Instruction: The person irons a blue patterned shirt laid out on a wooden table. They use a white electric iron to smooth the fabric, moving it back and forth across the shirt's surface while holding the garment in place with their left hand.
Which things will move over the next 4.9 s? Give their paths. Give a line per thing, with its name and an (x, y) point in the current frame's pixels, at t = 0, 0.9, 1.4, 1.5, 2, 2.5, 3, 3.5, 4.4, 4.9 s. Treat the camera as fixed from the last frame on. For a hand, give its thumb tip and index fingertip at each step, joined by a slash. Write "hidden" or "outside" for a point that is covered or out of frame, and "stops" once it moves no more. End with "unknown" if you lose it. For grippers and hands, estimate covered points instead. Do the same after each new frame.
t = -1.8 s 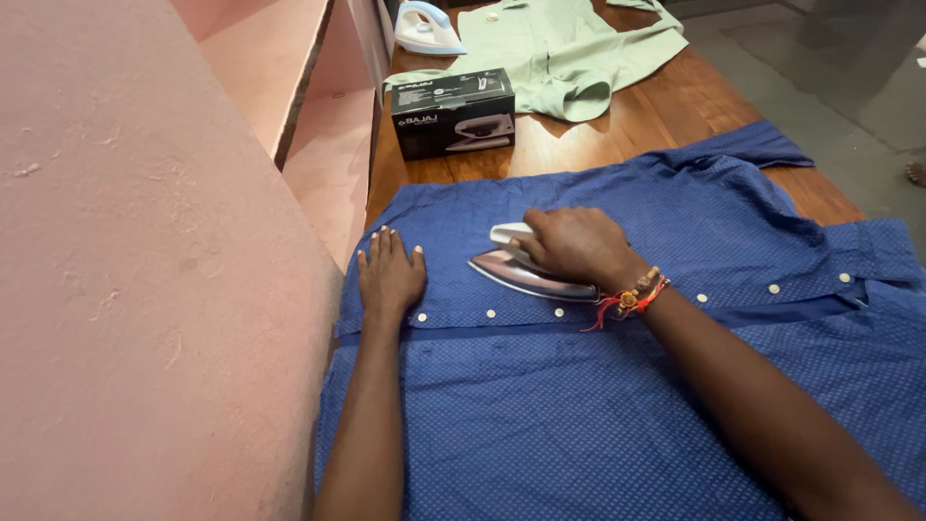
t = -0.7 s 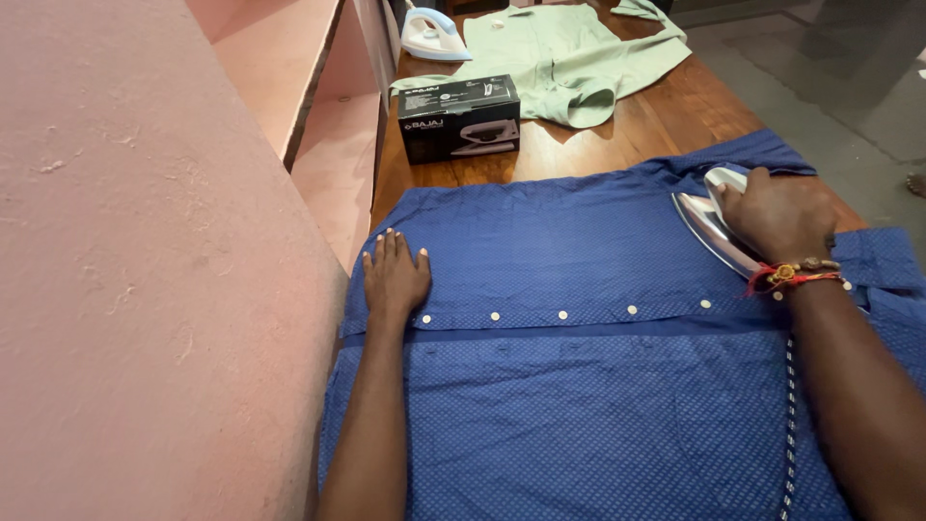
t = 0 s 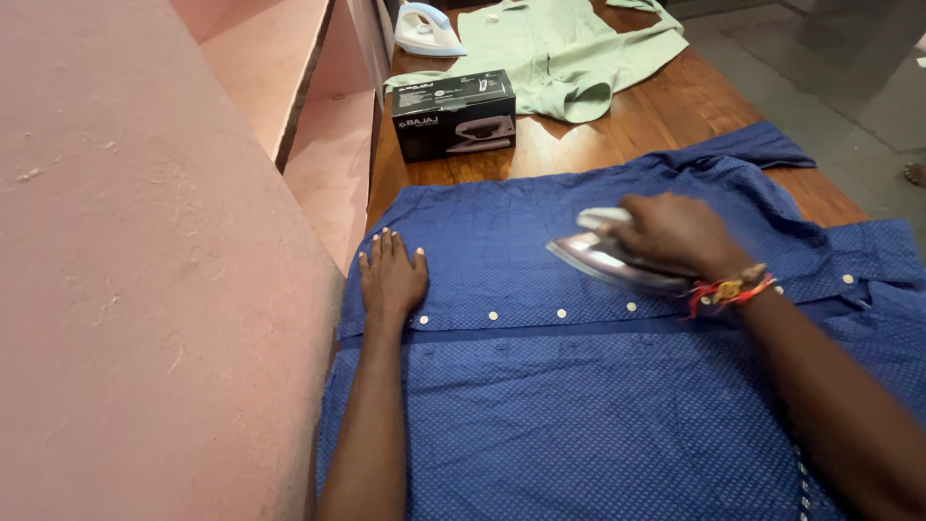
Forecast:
white and chrome electric iron with braided cord: (619, 256) (522, 236) (615, 221) (641, 219) (731, 215) (668, 228) (572, 272) (620, 237) (716, 233) (649, 236)
right hand: (605, 233)/(634, 227) (502, 211)/(528, 204) (609, 188)/(637, 187) (635, 185)/(664, 186) (723, 177)/(763, 185) (660, 194)/(690, 194) (559, 248)/(581, 239) (610, 206)/(640, 202) (713, 197)/(750, 203) (643, 200)/(675, 204)

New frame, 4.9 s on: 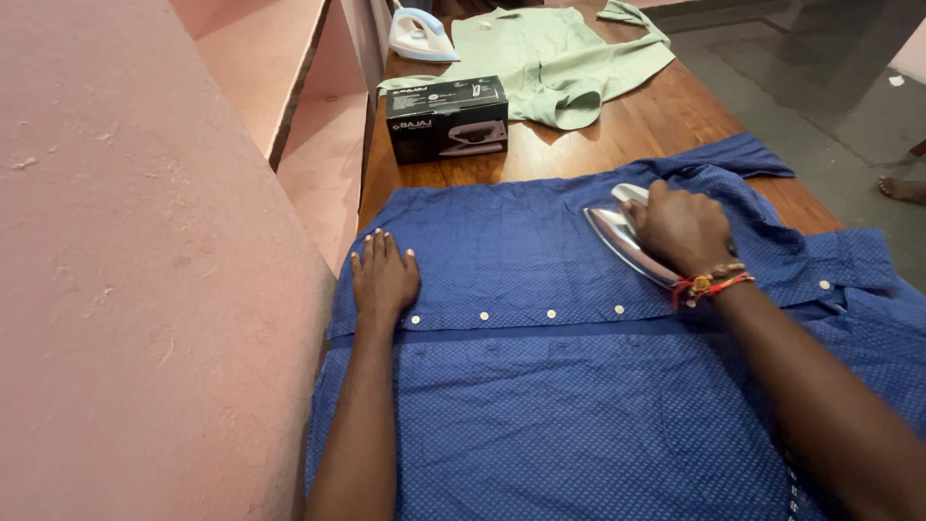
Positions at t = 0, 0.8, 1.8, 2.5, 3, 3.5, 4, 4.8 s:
white and chrome electric iron with braided cord: (637, 239) (525, 259) (475, 263) (582, 225) (714, 213) (676, 226) (491, 275) (580, 224)
left hand: (409, 252)/(385, 232) (408, 251)/(383, 231) (403, 251)/(381, 232) (427, 256)/(380, 232) (432, 257)/(387, 233) (436, 255)/(391, 233) (406, 234)/(394, 230) (420, 252)/(392, 232)
right hand: (630, 204)/(662, 207) (506, 239)/(530, 226) (453, 241)/(482, 229) (575, 193)/(604, 192) (716, 178)/(756, 186) (668, 196)/(706, 200) (469, 257)/(493, 243) (572, 196)/(598, 195)

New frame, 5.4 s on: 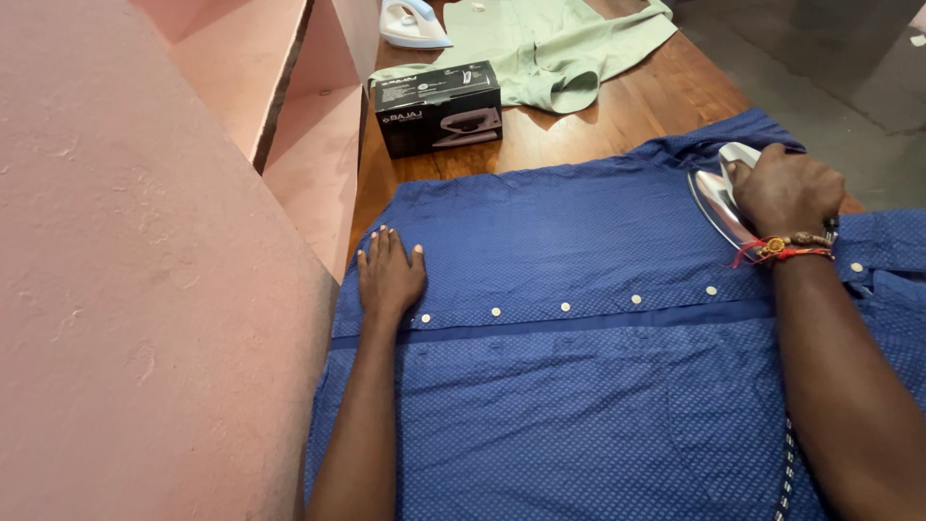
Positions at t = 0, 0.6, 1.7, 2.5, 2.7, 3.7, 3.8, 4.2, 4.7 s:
white and chrome electric iron with braided cord: (735, 203) (575, 244) (485, 232) (610, 215) (672, 206) (676, 213) (668, 213) (667, 211) (740, 205)
right hand: (729, 166)/(773, 174) (559, 217)/(573, 202) (454, 188)/(462, 209) (595, 163)/(599, 184) (667, 157)/(666, 175) (680, 154)/(672, 181) (669, 156)/(663, 179) (667, 160)/(662, 181) (750, 150)/(740, 173)

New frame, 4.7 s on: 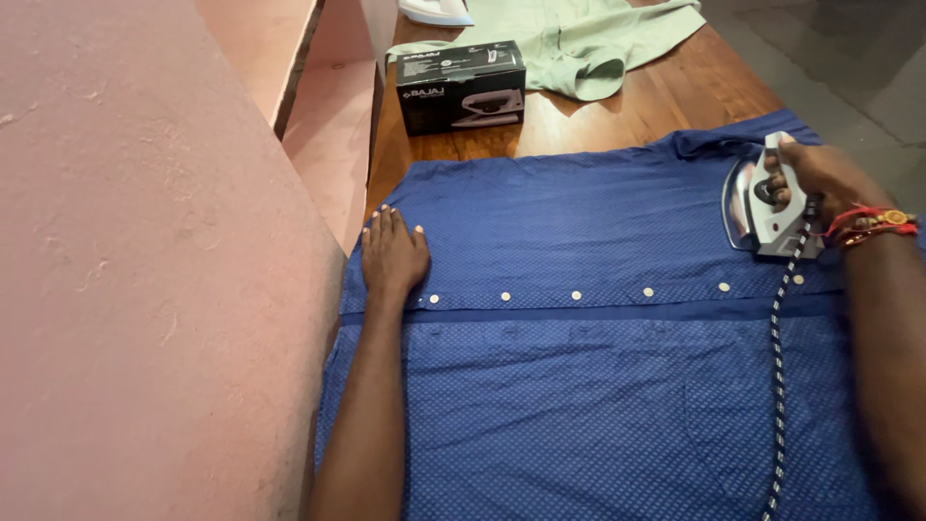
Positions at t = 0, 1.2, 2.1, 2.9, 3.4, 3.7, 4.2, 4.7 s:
white and chrome electric iron with braided cord: (767, 201) (460, 224) (503, 242) (596, 216) (626, 197) (672, 209) (722, 202) (788, 209)
right hand: (782, 145)/(769, 168) (436, 176)/(436, 192) (488, 193)/(487, 176) (591, 169)/(580, 154) (625, 148)/(612, 136) (681, 159)/(668, 145) (737, 147)/(721, 135) (815, 157)/(799, 143)

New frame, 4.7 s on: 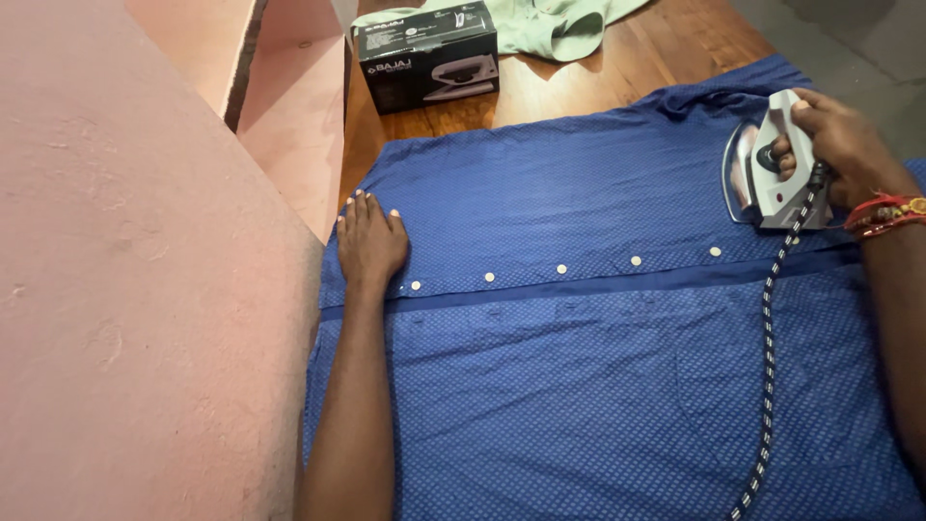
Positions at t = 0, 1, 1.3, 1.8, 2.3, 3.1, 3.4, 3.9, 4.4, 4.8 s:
white and chrome electric iron with braided cord: (774, 165) (486, 206) (503, 228) (535, 195) (593, 219) (673, 203) (704, 173) (758, 188) (785, 162) (785, 160)
right hand: (800, 107)/(784, 94) (466, 158)/(452, 147) (480, 180)/(465, 169) (519, 149)/(504, 138) (576, 172)/(559, 160) (665, 154)/(644, 145) (702, 124)/(684, 110) (757, 138)/(739, 124) (790, 111)/(781, 96) (788, 111)/(781, 97)

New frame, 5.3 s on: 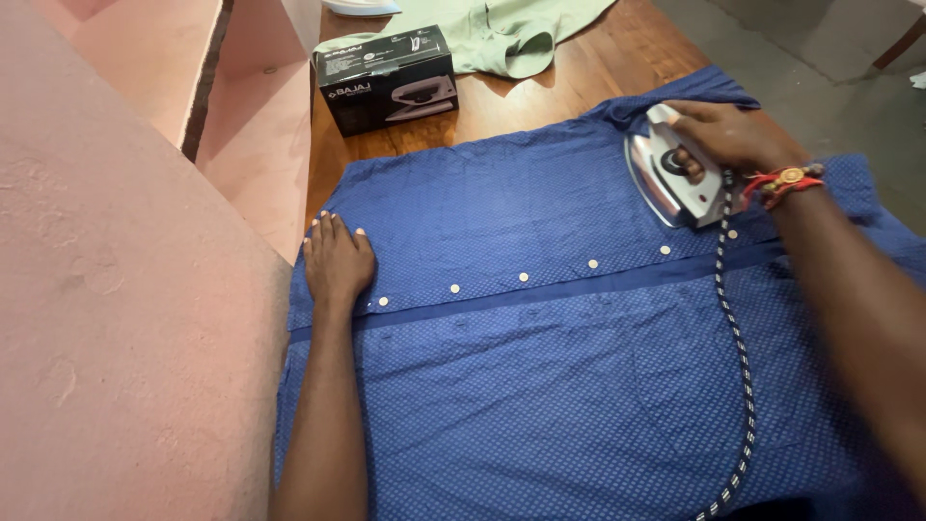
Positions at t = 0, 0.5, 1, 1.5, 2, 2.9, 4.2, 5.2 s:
white and chrome electric iron with braided cord: (676, 169) (617, 177) (556, 180) (484, 192) (442, 207) (385, 237) (629, 159) (638, 171)
right hand: (669, 122)/(655, 111) (605, 131)/(595, 120) (536, 136)/(525, 122) (460, 149)/(447, 141) (409, 161)/(400, 162) (356, 197)/(343, 183) (625, 120)/(624, 97) (627, 142)/(631, 114)

